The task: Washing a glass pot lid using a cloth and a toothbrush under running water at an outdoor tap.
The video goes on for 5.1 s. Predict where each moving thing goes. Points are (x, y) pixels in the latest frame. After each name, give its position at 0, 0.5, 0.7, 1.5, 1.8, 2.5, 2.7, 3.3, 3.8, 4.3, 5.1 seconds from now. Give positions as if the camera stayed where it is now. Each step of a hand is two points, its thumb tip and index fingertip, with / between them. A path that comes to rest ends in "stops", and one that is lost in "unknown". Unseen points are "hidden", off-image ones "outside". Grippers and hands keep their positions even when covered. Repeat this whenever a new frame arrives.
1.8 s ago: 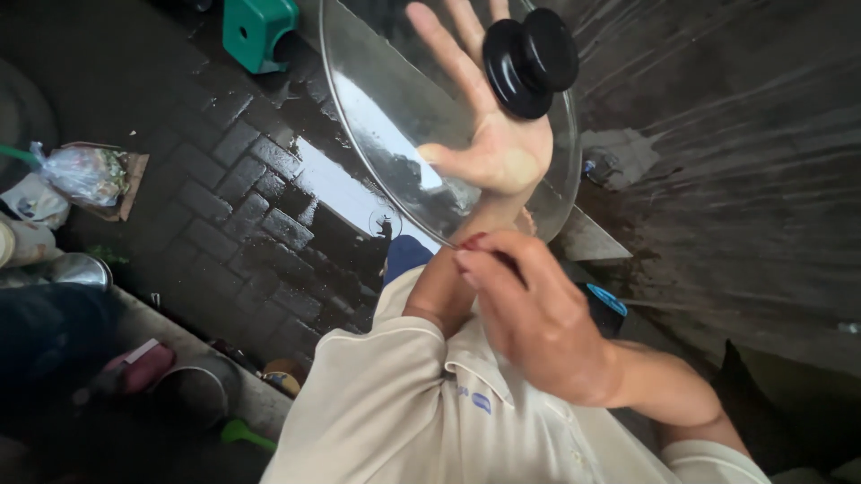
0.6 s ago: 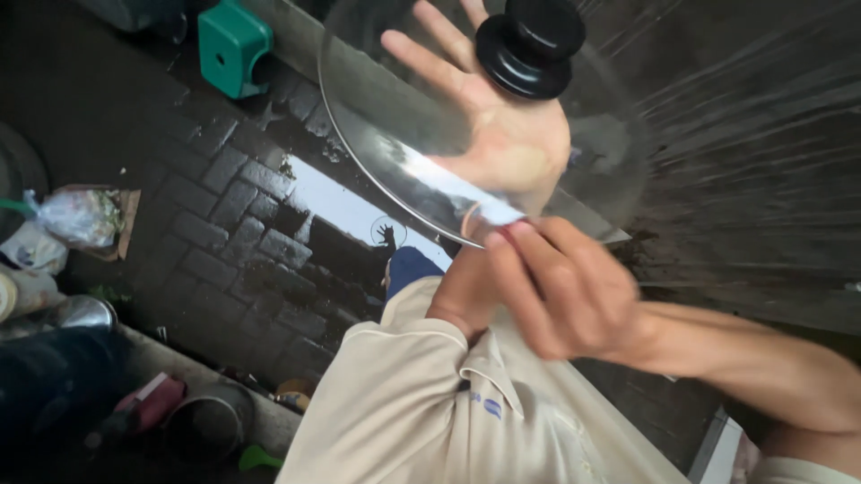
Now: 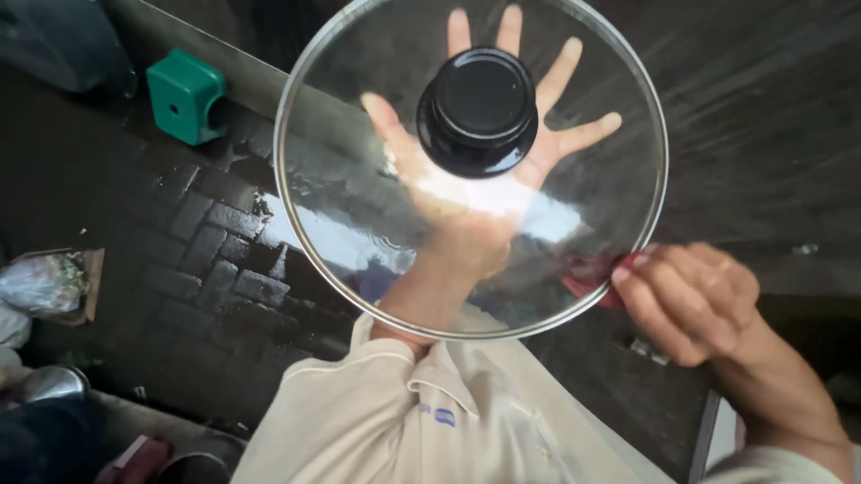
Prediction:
glass pot lid with black knob: (471, 155) (507, 118) (508, 125) (499, 140) (503, 157) (509, 161) (520, 164) (525, 198) (534, 200) (539, 184) (509, 177)
small red cloth: (599, 280) (623, 243) (621, 239) (627, 214) (603, 263) (636, 224) (658, 180) (600, 83) (465, 116) (470, 160) (458, 198)
left hand: (353, 97)/outside (407, 54)/outside (409, 71)/outside (417, 109)/(525, 58) (423, 120)/(525, 76) (428, 119)/(534, 78) (442, 119)/(558, 89) (486, 138)/(605, 149) (524, 147)/(604, 173) (556, 166)/(602, 165) (488, 115)/(571, 120)
right hand: (616, 269)/(622, 260) (621, 217)/(651, 195) (611, 229)/(642, 202) (636, 229)/(642, 195) (613, 277)/(618, 245) (648, 236)/(648, 202) (676, 179)/(664, 157) (617, 75)/(593, 50) (480, 135)/(457, 122) (473, 174)/(446, 141) (483, 236)/(453, 194)

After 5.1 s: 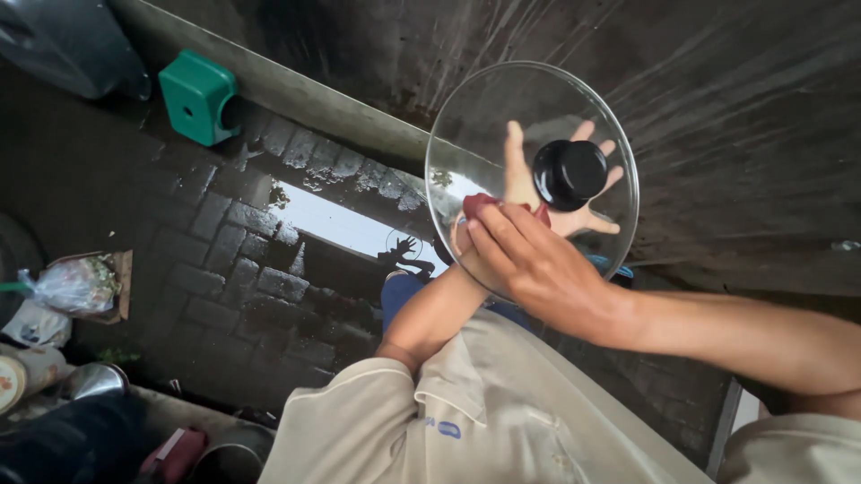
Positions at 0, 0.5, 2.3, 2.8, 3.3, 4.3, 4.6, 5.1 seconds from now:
glass pot lid with black knob: (533, 183) (524, 174) (378, 193) (371, 158) (364, 157) (399, 161) (407, 157) (413, 156)
small red cloth: (487, 207) (594, 206) hidden hidden hidden hidden hidden hidden
pink toothbrush: hidden hidden hidden (505, 180) (503, 188) (536, 177) (536, 185) (550, 165)
left hand: (514, 123)/(596, 126) (481, 118)/(575, 99) (342, 191)/(387, 172) (325, 150)/(373, 115) (299, 152)/(351, 84) (325, 147)/(390, 81) (331, 140)/(401, 75) (344, 144)/(414, 75)
right hand: (511, 243)/(482, 203) (586, 242)/(569, 212) (549, 203)/(551, 203) (511, 188)/(510, 185) (510, 206)/(512, 187) (543, 199)/(542, 187) (548, 200)/(547, 189) (558, 191)/(560, 178)

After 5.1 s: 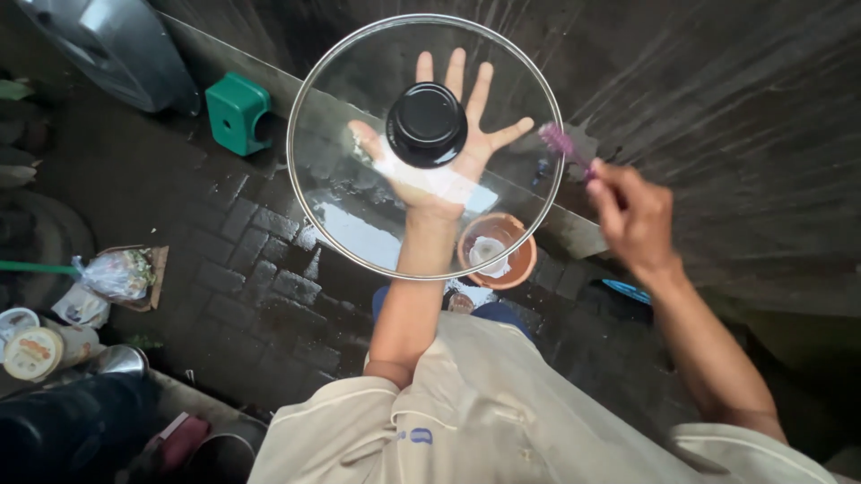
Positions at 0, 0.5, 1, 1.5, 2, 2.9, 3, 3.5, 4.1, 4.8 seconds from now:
glass pot lid with black knob: (425, 145) (410, 157) (406, 154) (394, 143) (407, 137) (452, 135) (455, 124) (444, 127) (461, 126) (453, 118)
pink toothbrush: (581, 160) (529, 253) (568, 239) (526, 280) (504, 289) (604, 226) (574, 249) (597, 231) (548, 237) (538, 272)
left hand: (348, 130)/(429, 53) (335, 151)/(390, 65) (333, 154)/(379, 59) (340, 154)/(377, 50) (349, 147)/(386, 39) (410, 90)/(482, 38) (411, 82)/(478, 26) (423, 83)/(482, 32) (426, 91)/(501, 47) (383, 89)/(473, 27)
right hand: (590, 190)/(593, 175) (540, 263)/(546, 255) (573, 262)/(574, 254) (546, 288)/(548, 283) (533, 297)/(528, 280) (611, 240)/(619, 225) (590, 261)/(595, 248) (600, 259)/(604, 239) (563, 279)/(559, 257) (573, 285)/(573, 262)

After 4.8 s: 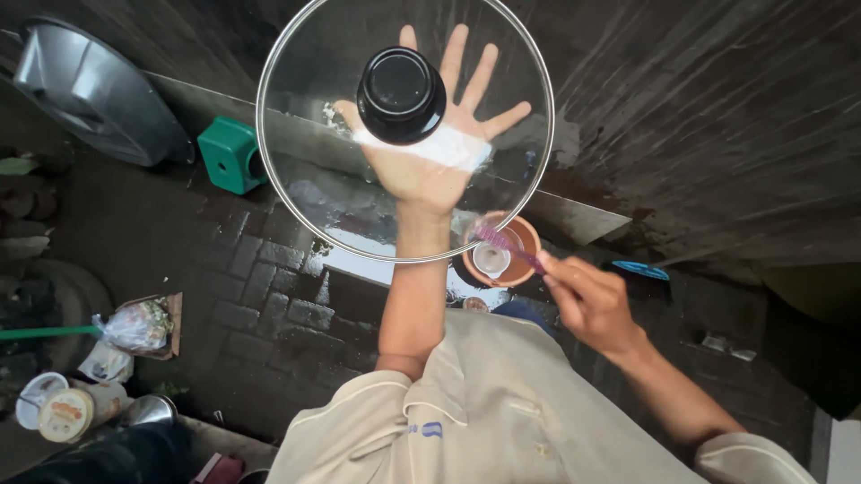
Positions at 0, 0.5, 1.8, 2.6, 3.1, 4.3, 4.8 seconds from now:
glass pot lid with black knob: (405, 118) (414, 123) (438, 126) (421, 96) (403, 118) (444, 139) (458, 136)
pink toothbrush: (525, 255) (567, 220) (573, 221) (581, 141) (483, 264) (625, 225) (641, 204)
left hand: (329, 104)/(406, 24) (339, 100)/(421, 27) (380, 81)/(469, 34) (375, 59)/outside (370, 98)/(431, 51) (406, 105)/(492, 62) (405, 95)/(499, 55)
right hand: (562, 262)/(556, 239) (577, 246)/(574, 233) (595, 235)/(596, 225) (558, 175)/(546, 172) (509, 263)/(508, 251) (635, 233)/(645, 232) (652, 208)/(655, 208)

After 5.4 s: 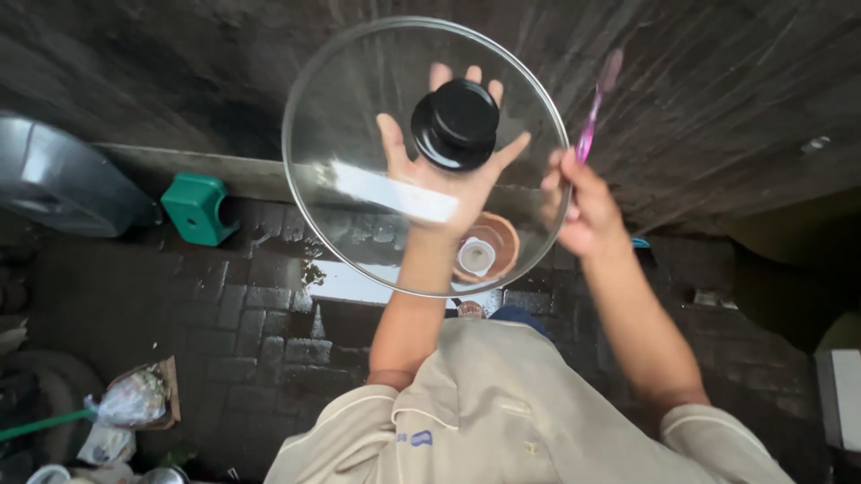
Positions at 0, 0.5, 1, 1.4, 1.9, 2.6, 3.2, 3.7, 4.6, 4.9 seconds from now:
glass pot lid with black knob: (426, 156) (405, 146) (417, 154) (422, 152) (431, 152) (448, 147) (465, 168) (430, 145) (423, 162) (416, 161)
pink toothbrush: (592, 126) (578, 192) (490, 215) (503, 277) (563, 269) (625, 230) (661, 139) (582, 158) (544, 241) (521, 266)
left hand: (384, 113)/(449, 67) (345, 123)/(407, 55) (367, 131)/(427, 63) (359, 127)/(421, 65) (373, 123)/(438, 70) (385, 107)/(468, 66) (405, 110)/(486, 83) (368, 142)/(437, 68) (352, 136)/(425, 69) (354, 135)/(427, 67)
right hand: (573, 153)/(555, 161) (596, 213)/(606, 205) (523, 241)/(502, 229) (545, 281)/(530, 273) (591, 280)/(582, 271) (653, 242)/(643, 237) (662, 163)/(621, 167) (574, 188)/(564, 198) (565, 272)/(553, 251) (562, 275)/(549, 266)

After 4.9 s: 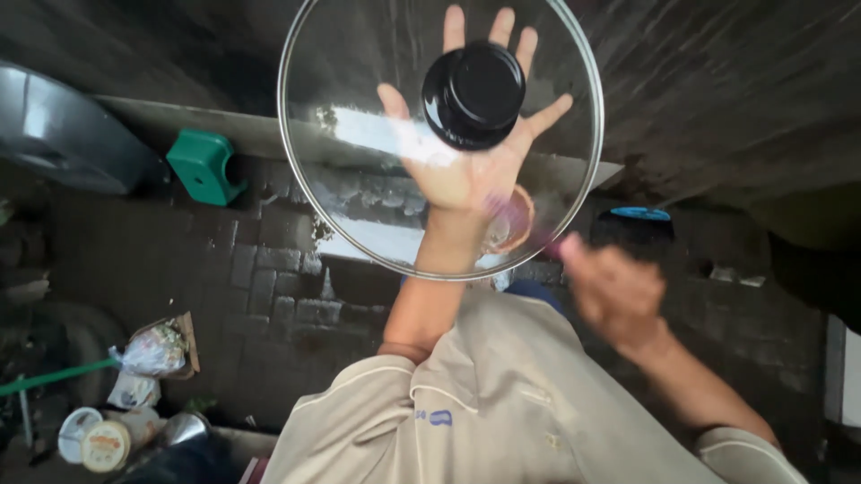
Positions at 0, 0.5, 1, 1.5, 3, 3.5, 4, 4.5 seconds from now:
glass pot lid with black knob: (441, 118) (450, 122) (460, 121) (450, 117) (452, 125) (422, 111) (421, 109) (407, 131)
pink toothbrush: (548, 238) (525, 185) (548, 187) (522, 156) (651, 145) (540, 261) (636, 208) (586, 254)
left hand: (374, 86)/(457, 7) (390, 94)/(471, 16) (386, 88)/(467, 16) (393, 87)/(472, 13) (367, 89)/(464, 19) (345, 95)/(434, 15) (357, 103)/(452, 33) (386, 138)/(470, 64)
right hand: (592, 249)/(579, 239) (572, 226)/(549, 200) (602, 215)/(568, 196) (578, 189)/(547, 166) (678, 180)/(677, 160) (576, 271)/(561, 258) (696, 218)/(658, 210) (641, 240)/(601, 237)

